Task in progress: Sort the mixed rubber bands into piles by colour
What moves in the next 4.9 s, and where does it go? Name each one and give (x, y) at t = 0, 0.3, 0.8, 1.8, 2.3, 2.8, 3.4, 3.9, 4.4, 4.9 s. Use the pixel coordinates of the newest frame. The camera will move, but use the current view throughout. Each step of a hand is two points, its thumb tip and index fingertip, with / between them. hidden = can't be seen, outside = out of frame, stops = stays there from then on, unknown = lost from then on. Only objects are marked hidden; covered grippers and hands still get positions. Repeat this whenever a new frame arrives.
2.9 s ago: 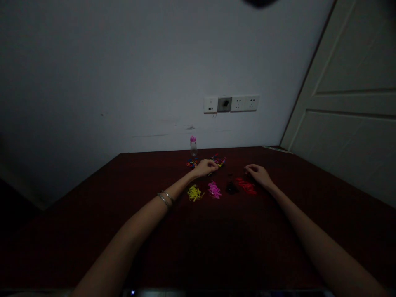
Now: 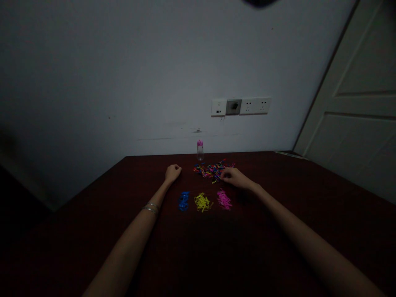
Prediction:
pink rubber band: hidden hidden hidden hidden hidden (193, 169) (192, 169) (205, 168) (219, 190) hidden
left hand: (180, 168)/(181, 170) (180, 169)/(181, 170) (179, 168)/(181, 170) (176, 167)/(178, 169) (182, 168)/(182, 169) (193, 170)/(191, 169) (191, 168)/(191, 168) (205, 167)/(204, 167) (218, 192)/(218, 191) (202, 170)/(202, 172)
right hand: (222, 179)/(221, 180) (224, 172)/(224, 174) (217, 181)/(217, 181) (239, 168)/(237, 169) (258, 169)/(256, 168) stops

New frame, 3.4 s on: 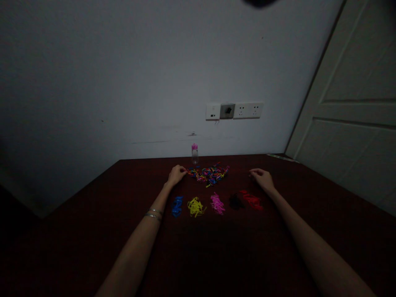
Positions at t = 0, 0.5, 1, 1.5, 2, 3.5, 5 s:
pink rubber band: (187, 172) (200, 171) (213, 194) hidden hidden hidden hidden
left hand: (187, 171)/(186, 171) (199, 170)/(199, 171) (212, 196)/(213, 195) (197, 174)/(197, 175) (173, 167)/(172, 169) (175, 169)/(174, 171) (191, 177)/(193, 175)
right hand: (251, 172)/(250, 172) (251, 172)/(249, 172) (251, 173)/(249, 173) (251, 174)/(248, 174) (237, 174)/(231, 173) (232, 171)/(227, 170) (253, 182)/(251, 182)

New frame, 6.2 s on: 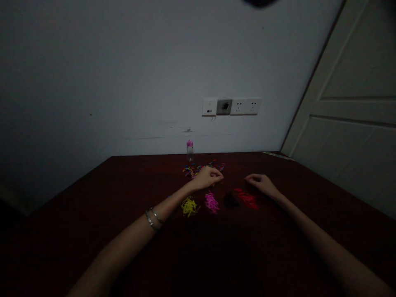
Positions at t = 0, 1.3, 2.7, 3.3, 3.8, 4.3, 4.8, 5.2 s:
yellow rubber band: (203, 184) (203, 184) (203, 183) (204, 176) (193, 189) hidden hidden hidden
left hand: (223, 178)/(223, 181) (169, 163)/(170, 165) (166, 162)/(170, 166) (166, 162)/(170, 166) (166, 162)/(170, 166) (165, 164)/(168, 166) (166, 165)/(168, 166) (173, 166)/(174, 166)
right hand: (248, 180)/(245, 181) (249, 181)/(246, 182) (207, 184)/(206, 185) (209, 177)/(208, 179) (199, 189)/(198, 191) (210, 182)/(207, 181) (242, 168)/(242, 169) (242, 169)/(241, 171)

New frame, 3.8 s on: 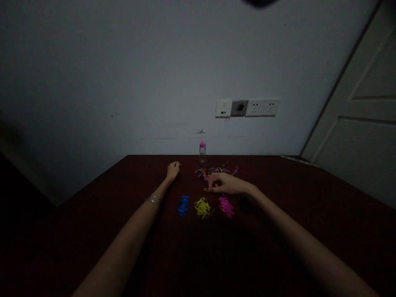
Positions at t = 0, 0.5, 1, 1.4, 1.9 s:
left hand: (178, 162)/(182, 166) (178, 163)/(180, 165) (178, 165)/(180, 166) (185, 166)/(186, 166) (197, 176)/(196, 176)
right hand: (213, 190)/(211, 192) (224, 184)/(221, 183) (257, 171)/(256, 172) stops

